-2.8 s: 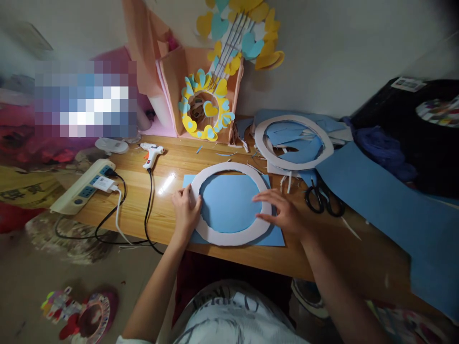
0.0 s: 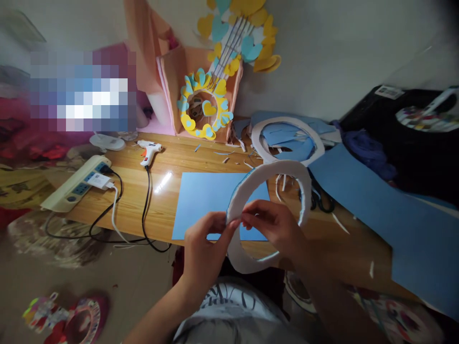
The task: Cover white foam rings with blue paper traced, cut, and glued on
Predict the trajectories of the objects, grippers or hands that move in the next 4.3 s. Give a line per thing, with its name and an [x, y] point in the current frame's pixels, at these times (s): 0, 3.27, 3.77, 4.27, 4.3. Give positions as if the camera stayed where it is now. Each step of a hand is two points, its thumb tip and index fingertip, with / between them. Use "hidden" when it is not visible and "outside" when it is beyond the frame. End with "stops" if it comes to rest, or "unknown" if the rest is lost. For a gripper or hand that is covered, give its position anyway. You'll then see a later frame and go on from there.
white foam ring with blue paper backing: [269, 216] hidden [209, 178] [207, 184] [206, 184]
black scissors: [321, 196] [276, 219] [267, 209] [257, 204] [256, 204]
right hand: [239, 217]/[239, 218] [282, 228]/[259, 226] [270, 207]/[254, 214] [257, 196]/[247, 210] [255, 197]/[246, 210]

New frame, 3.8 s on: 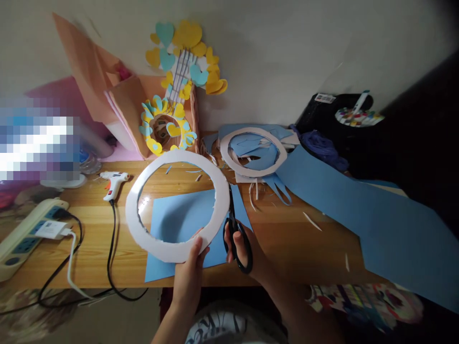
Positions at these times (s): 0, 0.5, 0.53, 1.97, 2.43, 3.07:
white foam ring with blue paper backing: [178, 205] [178, 211] [178, 211] [184, 211] [189, 213] [202, 217]
black scissors: [235, 232] [229, 224] [229, 224] [242, 230] [241, 229] [260, 219]
left hand: [198, 238]/[198, 231] [195, 233]/[196, 229] [194, 233]/[196, 229] [193, 242]/[196, 237] [194, 245]/[197, 240] [194, 257]/[195, 253]
right hand: [234, 232]/[226, 238] [226, 218]/[221, 232] [225, 218]/[221, 232] [242, 225]/[237, 238] [242, 223]/[231, 235] [245, 214]/[244, 220]

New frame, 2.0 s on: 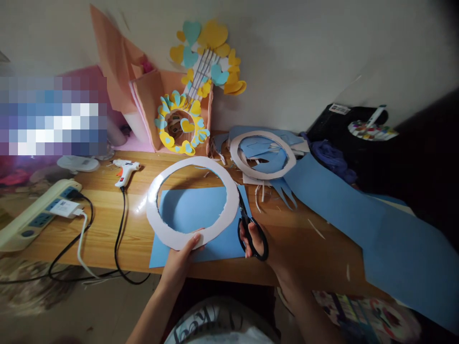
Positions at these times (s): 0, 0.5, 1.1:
white foam ring with blue paper backing: [193, 204] [197, 206] [209, 211]
black scissors: [248, 227] [247, 226] [266, 218]
left hand: [201, 233]/[201, 230] [201, 236]/[203, 233] [200, 247]/[200, 245]
right hand: [249, 222]/[241, 235] [250, 220]/[236, 231] [252, 213]/[250, 218]

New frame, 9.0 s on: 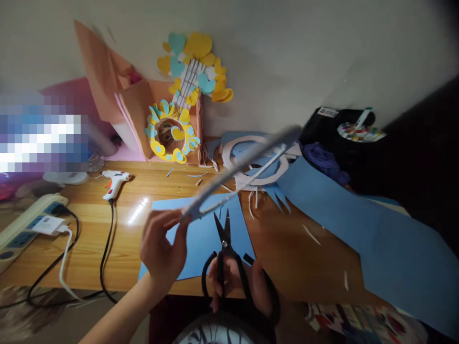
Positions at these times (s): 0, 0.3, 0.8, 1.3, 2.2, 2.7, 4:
white foam ring with blue paper backing: [240, 174] [226, 185] [206, 203] [201, 201] [202, 188] [206, 202] [118, 240]
black scissors: [228, 258] [248, 266] [241, 256] [238, 258] [247, 251] [256, 246] [300, 227]
left hand: [184, 219]/[182, 214] [170, 201]/[170, 201] [202, 226]/[192, 210] [192, 226]/[187, 218] [208, 240]/[209, 243] [209, 242]/[208, 242] [151, 302]/[146, 266]
right hand: [251, 253]/[213, 276] [268, 276]/[230, 279] [249, 253]/[227, 265] [246, 260]/[224, 266] [216, 247]/[224, 234] [232, 241]/[236, 233] [227, 215]/[213, 218]

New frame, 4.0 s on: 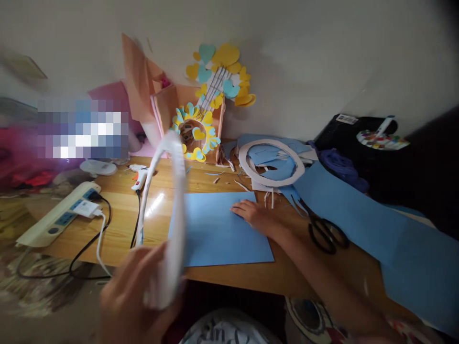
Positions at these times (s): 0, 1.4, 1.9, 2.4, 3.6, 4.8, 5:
white foam ring with blue paper backing: [164, 218] [219, 217] [216, 218] [217, 217] [219, 214] [222, 243] [219, 238]
left hand: [191, 273]/[188, 242] [235, 260]/[233, 231] [195, 254]/[200, 238] [196, 255]/[200, 241] [183, 236]/[163, 222] [172, 224]/[173, 231] [180, 226]/[181, 225]
right hand: [246, 212]/[232, 213] [246, 202]/[247, 197] [244, 212]/[245, 211] [233, 261]/[228, 244] [234, 251]/[230, 242] [245, 296]/[238, 276] [238, 290]/[234, 271]

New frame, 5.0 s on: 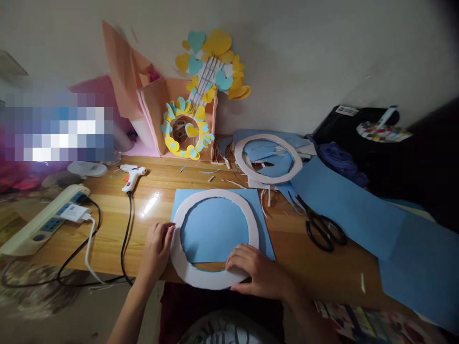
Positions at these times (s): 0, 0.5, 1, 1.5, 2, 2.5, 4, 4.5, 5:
white foam ring with blue paper backing: [214, 239] [216, 242] [218, 243] [212, 241] [211, 237] [211, 236] [207, 227] [209, 228] [214, 228]
blue paper sheet: [344, 204] [344, 204] [344, 204] [344, 204] [348, 195] [336, 196] [288, 139] [276, 150] [276, 150]
white marker pen: hidden hidden hidden hidden hidden hidden [357, 193] [361, 198] [328, 190]
left hand: [172, 229]/[174, 227] [172, 230]/[178, 228] [144, 213]/[144, 206] [191, 218]/[187, 203] [188, 215]/[186, 203] [188, 215]/[185, 204] [183, 215]/[182, 203] [185, 216]/[181, 202] [182, 215]/[178, 202]
right hand: [233, 293]/[229, 274] [228, 301]/[227, 273] [273, 218]/[269, 214] [314, 217]/[314, 214] [302, 194]/[311, 180] [353, 182]/[356, 179] [306, 137]/[305, 137] [352, 196]/[357, 201] [326, 196]/[322, 191]

